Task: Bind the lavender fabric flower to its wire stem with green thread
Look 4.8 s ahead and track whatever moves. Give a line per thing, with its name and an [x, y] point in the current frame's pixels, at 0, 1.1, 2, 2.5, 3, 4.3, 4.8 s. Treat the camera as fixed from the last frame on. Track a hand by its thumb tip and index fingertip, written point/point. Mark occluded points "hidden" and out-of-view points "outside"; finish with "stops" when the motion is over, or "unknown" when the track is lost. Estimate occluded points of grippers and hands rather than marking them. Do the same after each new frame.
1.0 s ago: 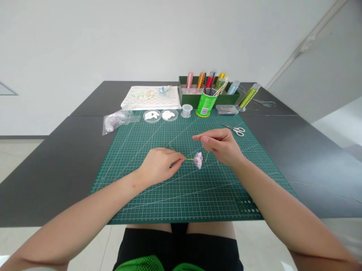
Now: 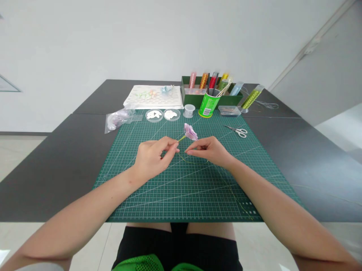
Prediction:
lavender fabric flower on wire stem: [188, 134] [198, 155] [188, 135] [191, 139] [185, 133] [194, 142] [203, 154]
green thread: [183, 153] [188, 147] [181, 152] [191, 146] [183, 157] [233, 169] [197, 164]
left hand: [177, 144]/[177, 146] [185, 157]/[184, 160] [181, 145]/[179, 150] [183, 148]/[181, 152] [178, 142]/[176, 147] [186, 154]/[184, 158] [191, 164]/[189, 170]
right hand: [186, 153]/[185, 154] [205, 135]/[186, 142] [200, 131]/[182, 156] [195, 136]/[197, 136] [182, 150]/[178, 156] [284, 211]/[278, 194] [201, 160]/[193, 159]

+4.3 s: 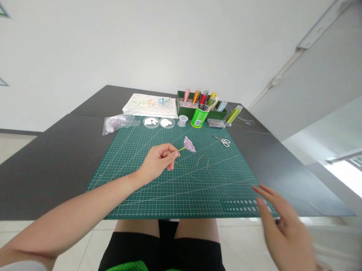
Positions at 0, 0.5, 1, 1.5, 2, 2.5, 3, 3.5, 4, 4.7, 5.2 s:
lavender fabric flower on wire stem: [187, 146] [194, 156] [200, 162] [195, 158] [197, 169] [202, 174] [188, 146] [179, 140] [198, 176] [197, 171] [190, 151]
green thread: [218, 172] [189, 164] [191, 170] [190, 176] [201, 177] [188, 155] [180, 155] [181, 160] [189, 155] [186, 153] [179, 152]
left hand: [181, 155]/[178, 159] [184, 163]/[182, 168] [188, 170]/[188, 173] [183, 164]/[180, 170] [181, 172]/[180, 176] [182, 176]/[181, 181] [171, 152]/[170, 157] [166, 148]/[165, 150] [181, 176]/[180, 180] [179, 171]/[179, 176] [173, 155]/[172, 161]
right hand: [254, 203]/[250, 191] [192, 160]/[185, 160] [195, 164]/[191, 169] [194, 189]/[190, 186] [211, 181]/[210, 184] [188, 141]/[187, 144] [181, 157]/[184, 161] [188, 172]/[189, 175] [190, 143]/[190, 146] [187, 141]/[186, 144] [180, 152]/[181, 156]

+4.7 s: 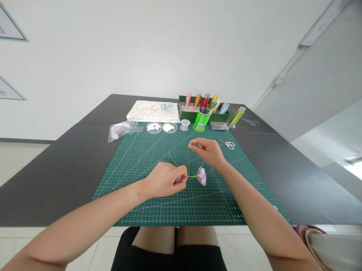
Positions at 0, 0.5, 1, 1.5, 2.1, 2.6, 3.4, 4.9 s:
lavender fabric flower on wire stem: [200, 176] [192, 157] [192, 156] [183, 144] [179, 140] [194, 160] [203, 138] [206, 152]
green thread: [188, 158] [182, 157] [182, 157] [175, 159] [174, 156] [184, 141] [183, 141] [196, 134]
left hand: [182, 176]/[182, 181] [175, 161]/[174, 167] [176, 159]/[174, 165] [168, 149]/[168, 154] [165, 145]/[164, 151] [179, 160]/[176, 168] [184, 142]/[183, 146] [188, 153]/[188, 154]
right hand: [189, 146]/[189, 148] [183, 157]/[184, 161] [183, 158]/[183, 162] [179, 166]/[180, 173] [189, 167]/[180, 163] [187, 129]/[184, 131] [180, 139]/[180, 145] [205, 130]/[196, 129]

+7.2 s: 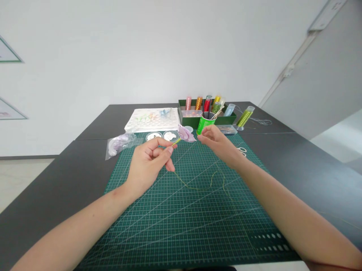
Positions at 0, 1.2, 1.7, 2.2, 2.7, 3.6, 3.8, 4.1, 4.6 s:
lavender fabric flower on wire stem: [184, 135] [193, 148] [199, 145] [197, 142] [187, 141] [193, 153] [202, 169] [208, 181] [222, 190]
green thread: [193, 141] [186, 180] [188, 178] [184, 180] [184, 169] [193, 174] [201, 164] [201, 158] [198, 163]
left hand: [173, 147]/[174, 151] [185, 158]/[188, 169] [192, 165]/[197, 175] [188, 162]/[193, 162] [180, 155]/[181, 163] [177, 161]/[178, 165] [181, 173]/[182, 178] [185, 184]/[187, 189] [191, 191]/[192, 201]
right hand: [196, 137]/[200, 136] [184, 158]/[189, 168] [190, 155]/[189, 158] [189, 151]/[187, 154] [185, 153]/[185, 153] [206, 183]/[203, 189] [211, 160]/[206, 167] [209, 146]/[203, 152] [198, 144]/[197, 148]

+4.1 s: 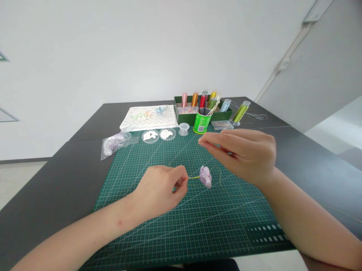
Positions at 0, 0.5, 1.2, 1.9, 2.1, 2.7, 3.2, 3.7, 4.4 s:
lavender fabric flower on wire stem: [203, 177] [216, 186] [172, 131] [187, 151] [204, 177] [218, 186] [168, 127] [176, 140] [212, 197]
green thread: [195, 154] [193, 159] [173, 157] [184, 173] [195, 166] [191, 162] [169, 162] [175, 164] [193, 163]
left hand: [181, 181]/[182, 186] [185, 189]/[187, 198] [153, 145]/[155, 153] [169, 161]/[170, 166] [181, 182]/[182, 187] [183, 187]/[185, 199] [149, 143]/[151, 150] [161, 152]/[162, 156] [185, 200]/[184, 207]
right hand: [203, 142]/[197, 148] [193, 141]/[191, 145] [182, 164]/[182, 171] [204, 181]/[198, 188] [207, 158]/[203, 164] [188, 145]/[187, 148] [175, 173]/[176, 178] [193, 176]/[188, 180] [196, 141]/[194, 144]

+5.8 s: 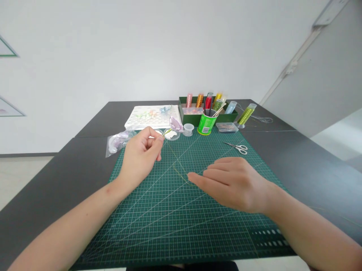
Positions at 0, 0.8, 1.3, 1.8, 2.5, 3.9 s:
lavender fabric flower on wire stem: [175, 126] [209, 180] [207, 181] [192, 155] [174, 141] [209, 183]
green thread: [179, 162] [199, 158] [192, 161] [191, 159] [184, 163] [193, 163]
left hand: [162, 139]/[161, 145] [193, 182]/[190, 187] [196, 185]/[190, 188] [186, 162]/[181, 167] [171, 149]/[169, 155] [192, 183]/[190, 188]
right hand: [199, 181]/[195, 182] [204, 145]/[201, 147] [192, 148]/[190, 149] [193, 155]/[193, 159] [194, 168]/[196, 176] [195, 150]/[193, 152]

